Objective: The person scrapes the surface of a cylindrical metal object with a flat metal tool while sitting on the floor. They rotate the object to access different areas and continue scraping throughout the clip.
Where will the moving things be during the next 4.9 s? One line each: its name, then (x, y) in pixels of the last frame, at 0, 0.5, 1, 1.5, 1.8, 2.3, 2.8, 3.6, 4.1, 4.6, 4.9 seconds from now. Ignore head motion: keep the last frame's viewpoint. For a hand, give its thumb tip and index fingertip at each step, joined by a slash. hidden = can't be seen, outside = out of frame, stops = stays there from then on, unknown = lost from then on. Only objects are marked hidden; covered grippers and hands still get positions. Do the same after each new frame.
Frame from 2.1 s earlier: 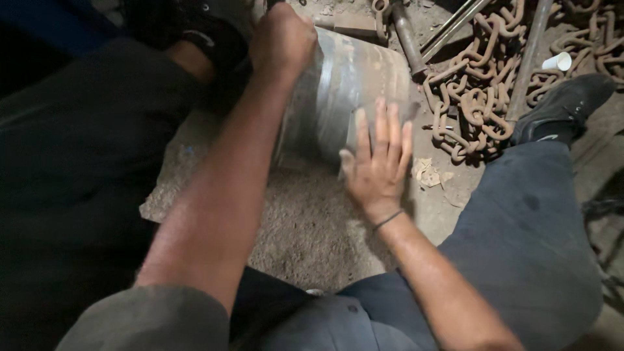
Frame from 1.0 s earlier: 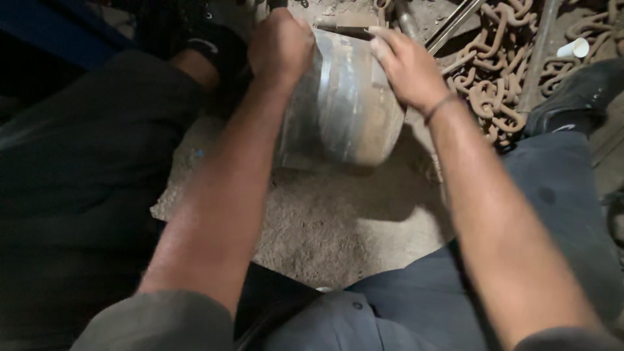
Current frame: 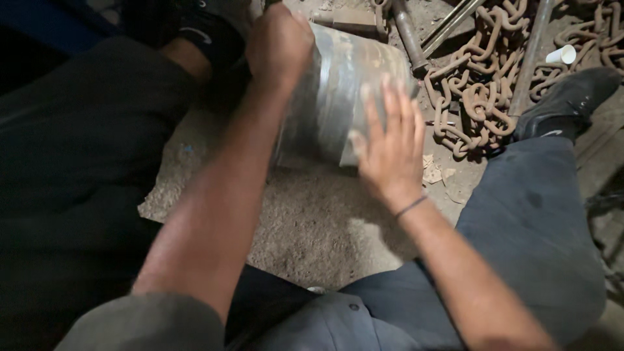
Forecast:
cylindrical metal drum: (341, 96) (340, 102) (342, 97) (340, 99) (336, 94) (337, 102) (337, 103) (333, 114) (338, 120) (336, 123) (342, 148)
flat gray abrasive sheet: (369, 135) (362, 132) (374, 81) (343, 66) (352, 115) (350, 120) (350, 91) (344, 125) (357, 97) (361, 111) (358, 91)
left hand: (298, 11)/(291, 24) (295, 19)/(287, 34) (294, 13)/(291, 29) (296, 17)/(290, 31) (290, 19)/(285, 33) (292, 23)/(289, 37) (293, 24)/(289, 38) (291, 46)/(294, 62) (291, 60)/(290, 74) (290, 86)/(289, 83) (289, 136)/(294, 157)
right hand: (352, 126)/(368, 83) (341, 127)/(358, 84) (346, 67)/(360, 34) (327, 56)/(336, 26) (316, 136)/(330, 89) (316, 130)/(328, 88) (323, 97)/(332, 56) (320, 151)/(320, 109) (333, 89)/(336, 58) (336, 101)/(343, 70) (346, 82)/(354, 83)

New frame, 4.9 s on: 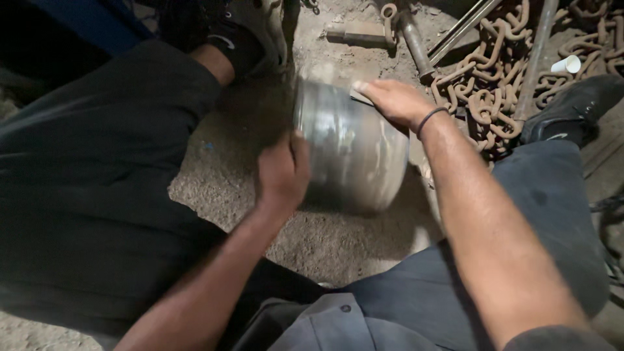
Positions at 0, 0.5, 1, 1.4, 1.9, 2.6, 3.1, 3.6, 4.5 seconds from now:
cylindrical metal drum: (349, 146) (345, 154) (356, 102) (347, 114) (352, 122) (349, 115) (346, 123) (347, 122) (351, 123)
flat gray abrasive sheet: (366, 95) (369, 102) (394, 94) (370, 123) (377, 96) (394, 84) (392, 138) (397, 122) (402, 91)
left hand: (299, 133)/(303, 154) (318, 116)/(302, 121) (340, 126)/(347, 119) (318, 64)/(316, 82) (317, 63)/(308, 80) (319, 40)/(313, 59) (311, 56)/(310, 76) (310, 61)/(309, 80) (315, 64)/(314, 81)
right hand: (355, 86)/(362, 88) (361, 96)/(362, 99) (385, 85)/(392, 59) (350, 132)/(365, 92) (364, 89)/(373, 73) (384, 80)/(388, 65) (388, 123)/(404, 92) (391, 108)/(412, 81) (402, 78)/(407, 71)

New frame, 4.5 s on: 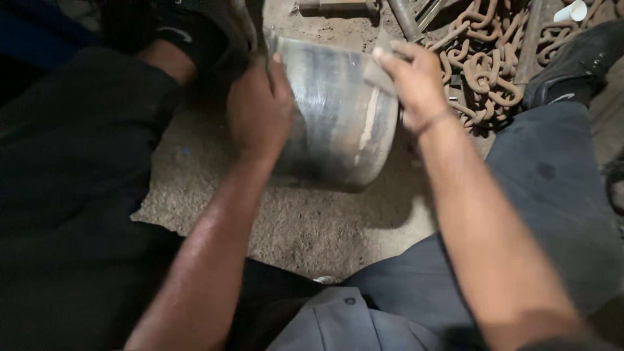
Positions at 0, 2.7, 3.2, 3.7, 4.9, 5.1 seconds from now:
cylindrical metal drum: (330, 114) hidden hidden (342, 64) (327, 79) (328, 85)
flat gray abrasive sheet: (382, 70) (383, 23) (377, 88) (385, 101) (416, 72) (363, 73)
right hand: (380, 56)/(385, 47) outside (365, 95)/(404, 58) (373, 101)/(375, 108) (413, 75)/(457, 52) (337, 107)/(368, 53)

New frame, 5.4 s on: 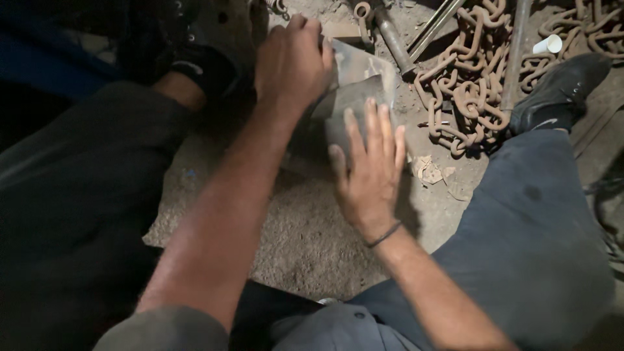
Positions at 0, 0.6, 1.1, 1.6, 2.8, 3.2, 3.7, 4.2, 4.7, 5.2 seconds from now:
flat gray abrasive sheet: (355, 117) (360, 74) (369, 74) (359, 103) (374, 105) (355, 146) (367, 103) (366, 89) (361, 110) (351, 137)
left hand: (327, 44)/(315, 35) (319, 29)/(312, 24) (316, 25)/(306, 28) (321, 34)/(305, 17) (318, 19)/(306, 28) (316, 16)/(303, 26) (317, 17)/(304, 23) (308, 45)/(291, 42) (305, 57)/(291, 45) (301, 61)/(291, 47)
right hand: (336, 150)/(351, 113) (365, 56)/(358, 49) (364, 46)/(370, 53) (341, 109)/(357, 69) (365, 90)/(372, 62) (340, 145)/(350, 111) (352, 84)/(361, 49) (365, 66)/(372, 47) (358, 85)/(365, 55) (346, 131)/(362, 93)

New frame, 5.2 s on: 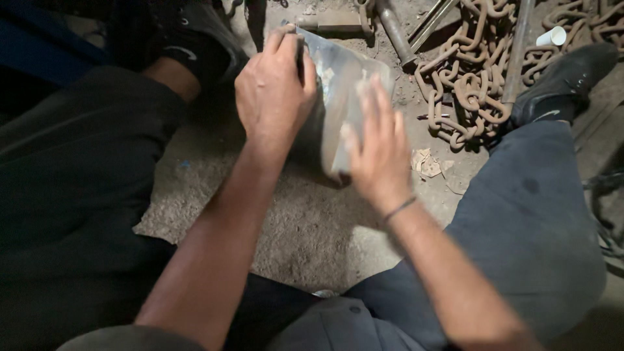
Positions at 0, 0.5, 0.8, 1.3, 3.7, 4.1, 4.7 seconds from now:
cylindrical metal drum: (331, 105) (327, 108) (332, 109) (331, 107) hidden (332, 78) (324, 80)
flat gray abrasive sheet: (355, 132) (346, 159) (373, 94) (371, 102) (363, 96) (369, 112) (375, 110)
right hand: (350, 126)/(365, 87) (336, 164)/(353, 125) (372, 66)/(375, 49) (371, 77)/(375, 55) (357, 72)/(367, 38) (348, 113)/(376, 72) (355, 112)/(387, 73)

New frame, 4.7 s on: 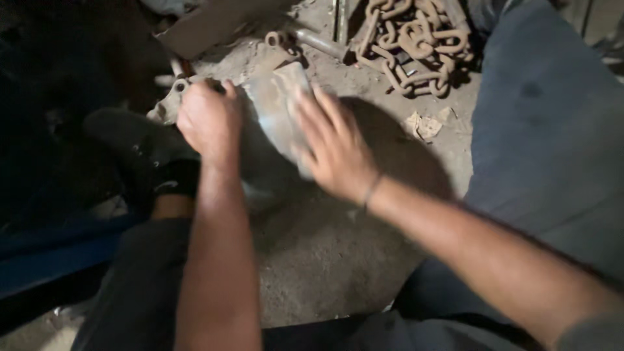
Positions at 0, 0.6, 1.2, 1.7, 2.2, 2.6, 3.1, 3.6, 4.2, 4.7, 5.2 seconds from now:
cylindrical metal drum: (265, 132) (264, 132) (274, 136) (280, 150) (274, 136) (279, 153) (286, 140) (284, 145) (274, 138) (267, 148) (281, 147)
flat gray abrasive sheet: (310, 137) (301, 122) (299, 110) (291, 105) (306, 140) (293, 105) (317, 152) (315, 154) (296, 132) (295, 124) (312, 118)
left hand: (227, 81)/(210, 93) (230, 87)/(216, 90) (231, 90)/(214, 92) (239, 118)/(222, 111) (235, 99)/(218, 98) (239, 123)/(225, 120) (245, 122)/(231, 119) (235, 120)/(229, 121) (246, 120)/(221, 103) (253, 109)/(212, 90) (250, 144)/(230, 115)
right hand: (295, 148)/(298, 103) (285, 141)/(289, 92) (289, 117)/(292, 83) (279, 89)/(287, 72) (293, 144)/(294, 105) (280, 95)/(285, 85) (305, 154)/(304, 115) (303, 151)/(301, 109) (288, 143)/(292, 103) (281, 124)/(287, 88) (296, 132)/(299, 92)

